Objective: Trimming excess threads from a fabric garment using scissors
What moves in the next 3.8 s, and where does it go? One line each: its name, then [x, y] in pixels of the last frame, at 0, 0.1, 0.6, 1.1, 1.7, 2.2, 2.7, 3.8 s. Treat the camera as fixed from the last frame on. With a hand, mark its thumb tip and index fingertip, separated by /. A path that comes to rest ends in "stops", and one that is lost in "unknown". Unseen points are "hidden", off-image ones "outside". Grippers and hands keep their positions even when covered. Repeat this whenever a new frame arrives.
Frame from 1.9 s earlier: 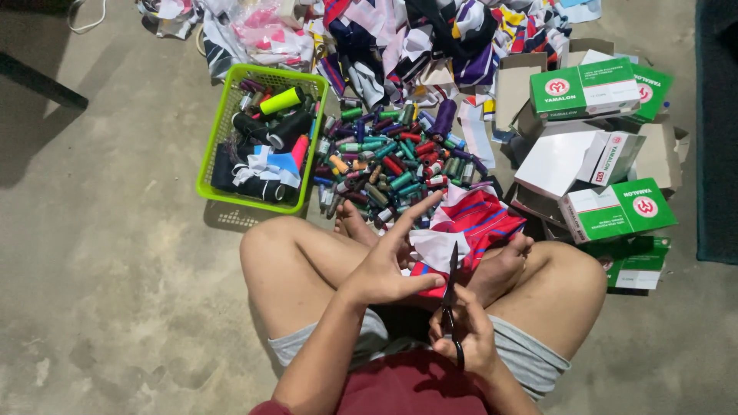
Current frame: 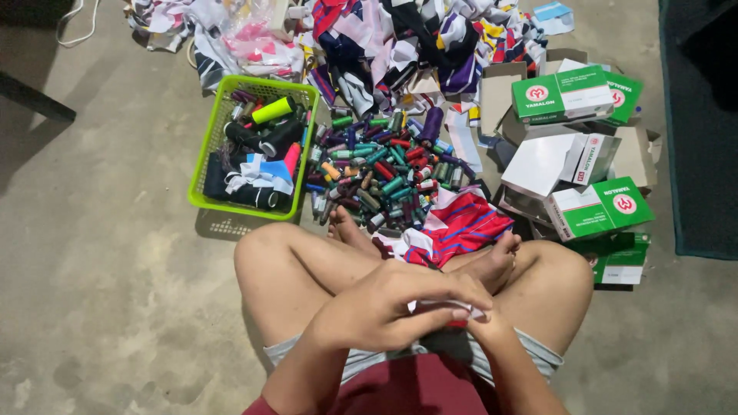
small red and white fabric strip: [452, 314] [447, 324] [412, 295] [437, 332] [445, 364] [423, 305] [390, 212] hidden
left hand: [461, 312]/[483, 305] [457, 329]/[480, 325] [418, 244]/[425, 229] [434, 366]/[433, 366] [437, 372]/[447, 368] [362, 248]/[374, 227] [356, 191]/[362, 188] [351, 199]/[356, 198]
right hand: [489, 282]/[511, 262] [476, 292]/[501, 283] [412, 330]/[403, 335] [440, 330]/[427, 330] [429, 368]/[435, 334] [418, 307]/[411, 295] [383, 203]/[378, 203] unknown

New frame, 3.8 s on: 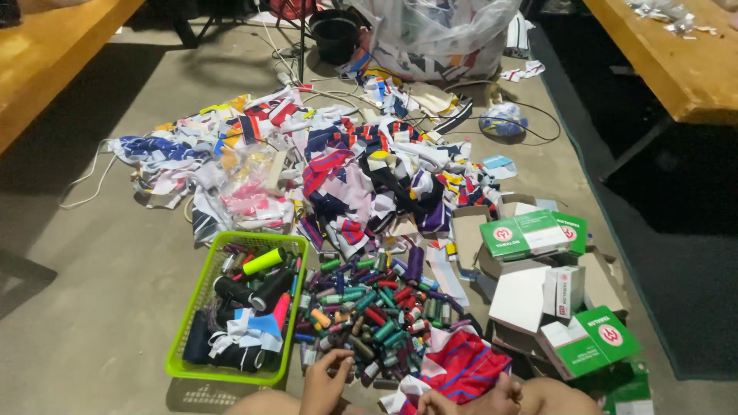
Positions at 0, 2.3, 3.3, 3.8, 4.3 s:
left hand: [349, 362]/[354, 359] outside outside [382, 413]/outside outside

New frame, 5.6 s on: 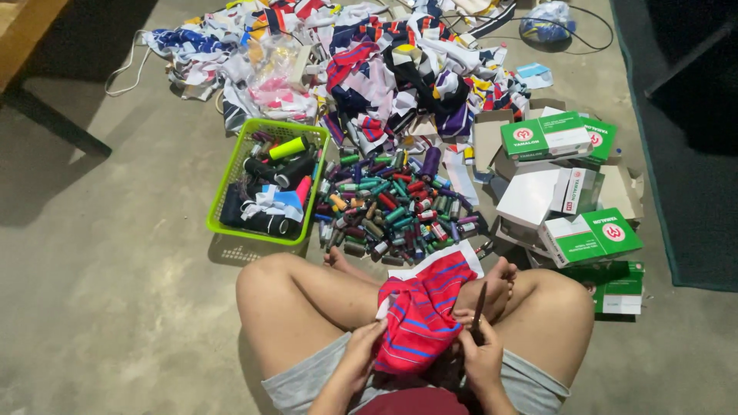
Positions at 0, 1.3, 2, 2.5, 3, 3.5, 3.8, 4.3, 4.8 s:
black scissors: [477, 320] [504, 302] [472, 309] [598, 178] [467, 311] [465, 303] [476, 291] [494, 287] [475, 295]
large red striped fabric piece: [422, 311] [398, 290] [408, 301] [425, 143] [439, 207] [438, 208] [442, 208] [444, 203] [443, 212]
left hand: [389, 329]/[394, 324] [352, 281]/[357, 287] [353, 278]/[339, 268] [357, 162]/[356, 143] [412, 269]/[419, 272] [417, 273]/[408, 296] [429, 280]/[436, 293] [411, 253]/[410, 254] [410, 211]/[409, 200]
right hand: [460, 331]/[457, 323] [475, 299]/[474, 292] [468, 315]/[453, 301] [561, 175]/[554, 160] [449, 305]/[447, 294] [448, 292]/[450, 281] [458, 279]/[460, 278] [471, 279]/[471, 274] [465, 294]/[465, 269]

